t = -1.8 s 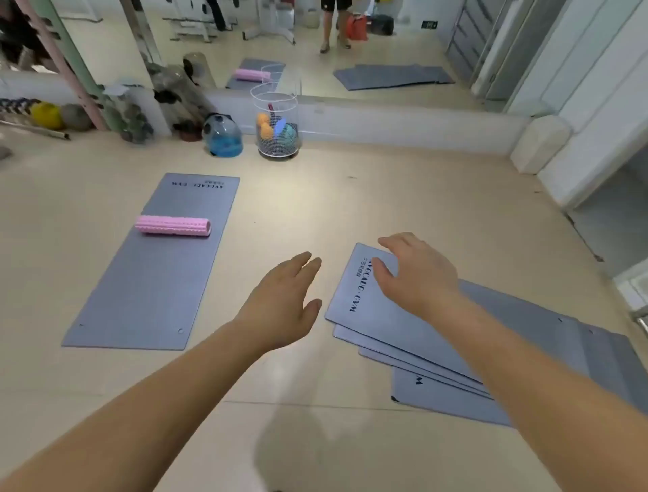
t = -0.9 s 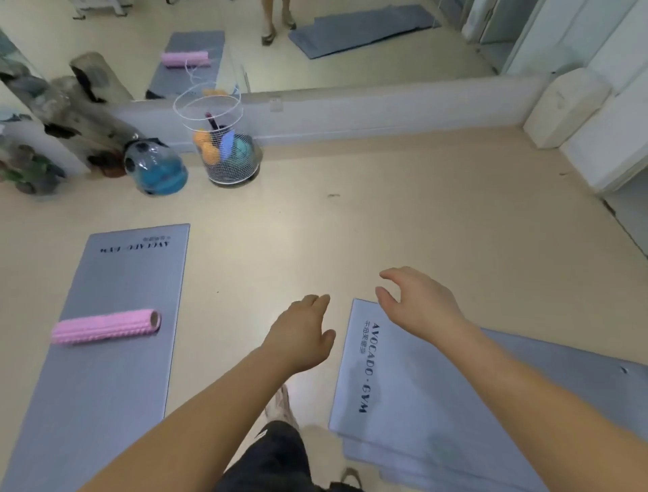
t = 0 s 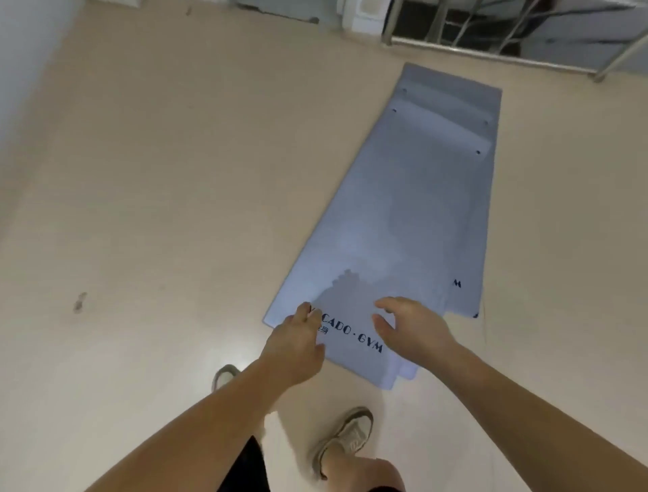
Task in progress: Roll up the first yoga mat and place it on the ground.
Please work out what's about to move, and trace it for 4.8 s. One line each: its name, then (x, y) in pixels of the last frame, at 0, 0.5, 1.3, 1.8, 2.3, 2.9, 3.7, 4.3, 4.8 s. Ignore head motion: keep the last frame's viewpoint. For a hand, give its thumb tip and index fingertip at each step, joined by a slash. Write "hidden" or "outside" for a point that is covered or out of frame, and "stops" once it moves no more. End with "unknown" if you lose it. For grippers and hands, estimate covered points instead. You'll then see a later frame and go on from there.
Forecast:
blue-grey yoga mat with black underside: (393, 228) (393, 228) (371, 262) (374, 256) (369, 263) (367, 267) (363, 266) (363, 273) (353, 286)
left hand: (322, 340)/(321, 308) (299, 322)/(311, 309) (288, 337)/(301, 320) (306, 318)/(302, 320) (323, 313)/(320, 302) (317, 327)/(339, 298) (314, 323)/(338, 301) (313, 331)/(334, 319) (308, 326)/(326, 311)
right hand: (375, 314)/(374, 302) (341, 322)/(343, 315) (317, 341)/(324, 331) (339, 347)/(336, 342) (350, 333)/(352, 334) (340, 315)/(355, 304) (344, 339)/(355, 302) (349, 353)/(348, 326) (345, 343)/(352, 313)

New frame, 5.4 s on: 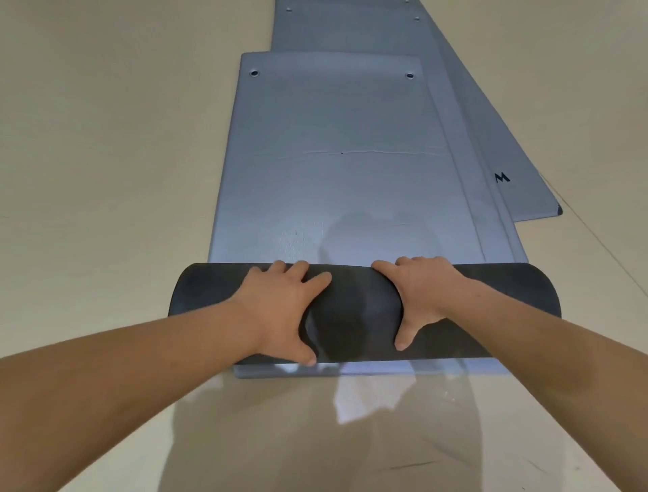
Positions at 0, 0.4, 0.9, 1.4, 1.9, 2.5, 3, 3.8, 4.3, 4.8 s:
blue-grey yoga mat with black underside: (344, 259) (346, 256) (345, 276) (347, 271) (348, 258) (343, 267) (331, 261) (324, 305) (309, 271) (297, 256)
left hand: (316, 355)/(330, 271) (303, 343)/(325, 262) (298, 346)/(329, 289) (310, 373)/(330, 269) (303, 319)/(329, 255) (305, 360)/(311, 252) (292, 327)/(309, 238) (276, 315)/(269, 266) (270, 338)/(266, 252) (257, 339)/(242, 235)
right hand: (396, 353)/(374, 275) (387, 352)/(365, 251) (395, 363)/(375, 292) (389, 313)/(369, 232) (376, 324)/(373, 250) (369, 273)/(359, 213) (367, 333)/(342, 227) (357, 382)/(334, 269) (327, 307)/(316, 228) (326, 309)/(307, 215)

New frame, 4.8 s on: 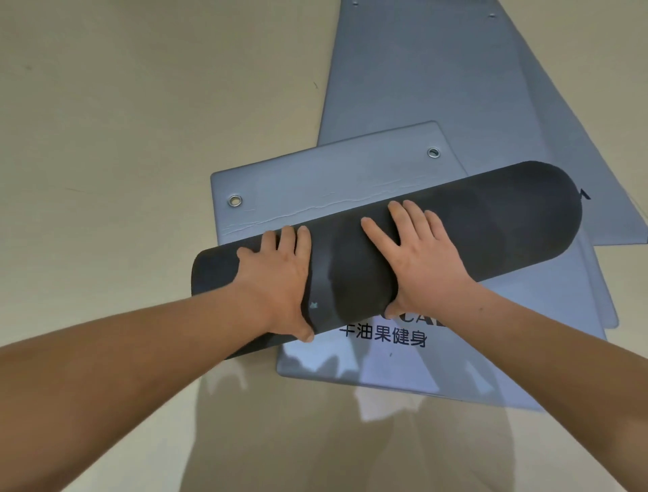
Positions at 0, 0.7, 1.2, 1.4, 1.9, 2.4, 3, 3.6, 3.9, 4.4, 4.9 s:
blue-grey yoga mat with black underside: (359, 259) (387, 302) (371, 273) (365, 261) (371, 234) (367, 212) (375, 222) (278, 209) (67, 237) outside outside
left hand: (312, 340)/(304, 230) (328, 356)/(338, 301) (300, 267)/(286, 221) (298, 323)/(285, 256) (293, 298)/(280, 218) (275, 292)/(274, 214) (345, 294)/(318, 254) (229, 292)/(229, 263) (15, 332)/(47, 315) outside outside
right hand: (384, 318)/(373, 216) (418, 347)/(379, 259) (387, 330)/(350, 216) (372, 309)/(338, 200) (363, 301)/(343, 193) (350, 282)/(316, 199) (396, 253)/(377, 269) (278, 267)/(296, 249) (83, 287)/(131, 247) outside outside

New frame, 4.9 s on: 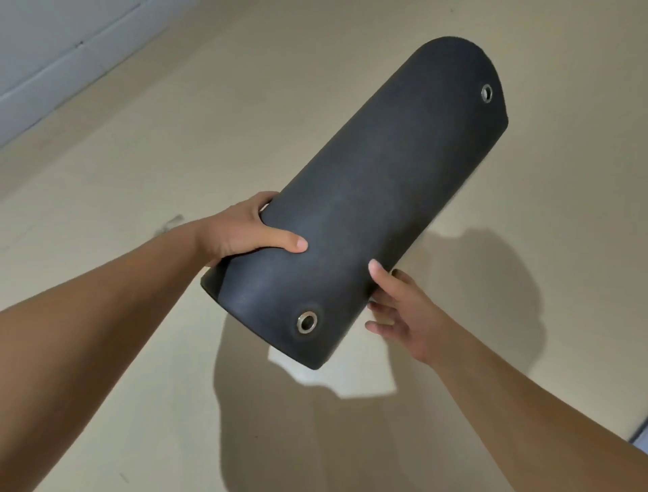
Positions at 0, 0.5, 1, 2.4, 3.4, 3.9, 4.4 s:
blue-grey yoga mat with black underside: (370, 193) (408, 209) (337, 186) (322, 167) (303, 157) (295, 164) (293, 157)
left hand: (308, 254)/(297, 208) (355, 256)/(356, 249) (341, 313)/(286, 255) (290, 286)/(255, 245) (257, 290)/(215, 208) (245, 269)/(219, 223) (230, 272)/(208, 218)
right hand: (365, 259)/(367, 268) (435, 254)/(407, 258) (324, 231)/(336, 214) (306, 225)/(344, 200) (255, 240)/(308, 231) (278, 286)/(265, 248) (267, 269)/(238, 237)

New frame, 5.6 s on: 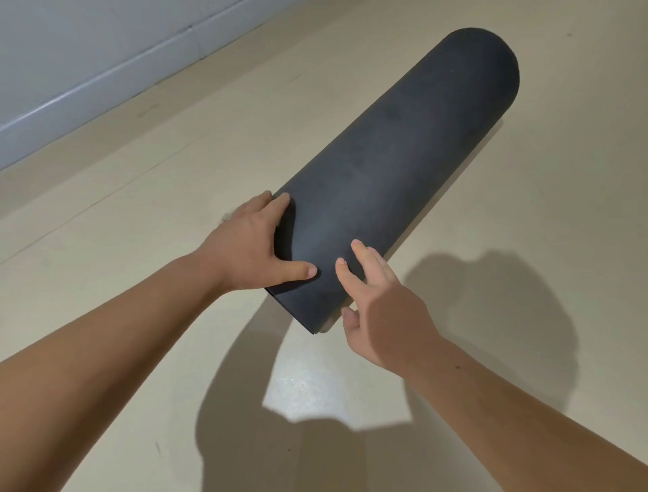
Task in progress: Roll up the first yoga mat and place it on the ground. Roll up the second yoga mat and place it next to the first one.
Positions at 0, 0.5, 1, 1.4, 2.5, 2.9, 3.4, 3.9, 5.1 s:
blue-grey yoga mat with black underside: (385, 172) (394, 176) (400, 181) (397, 180) hidden hidden hidden hidden hidden
left hand: (316, 274)/(291, 218) (340, 270)/(313, 224) (351, 288)/(319, 220) (361, 292)/(333, 234) outside outside outside unknown
right hand: (350, 319)/(340, 272) (367, 288)/(364, 250) (380, 293)/(376, 259) (389, 298)/(384, 275) outside outside unknown

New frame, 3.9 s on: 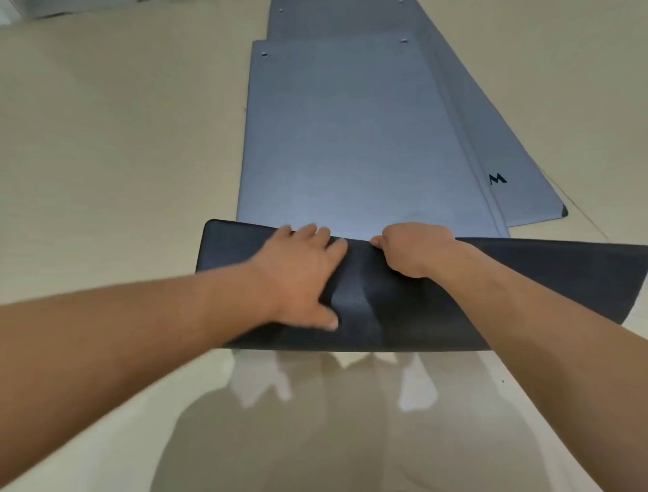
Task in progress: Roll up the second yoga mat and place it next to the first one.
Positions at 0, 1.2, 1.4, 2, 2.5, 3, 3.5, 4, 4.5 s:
blue-grey yoga mat with black underside: (364, 198) (355, 215) (348, 210) (346, 232) (341, 237) (335, 241) (340, 263) (339, 284) (343, 260)
left hand: (331, 318)/(335, 248) (317, 336)/(339, 264) (313, 335)/(340, 264) (289, 362)/(333, 317) (287, 296)/(298, 257) (299, 342)/(311, 251) (289, 359)/(317, 303) (292, 343)/(316, 282) (298, 336)/(311, 252)
right hand: (388, 244)/(378, 249) (400, 336)/(370, 273) (391, 320)/(372, 248) (416, 364)/(391, 311) (372, 292)/(359, 223) (375, 343)/(357, 244) (396, 353)/(370, 290) (364, 384)/(352, 291) (350, 292)/(350, 218)

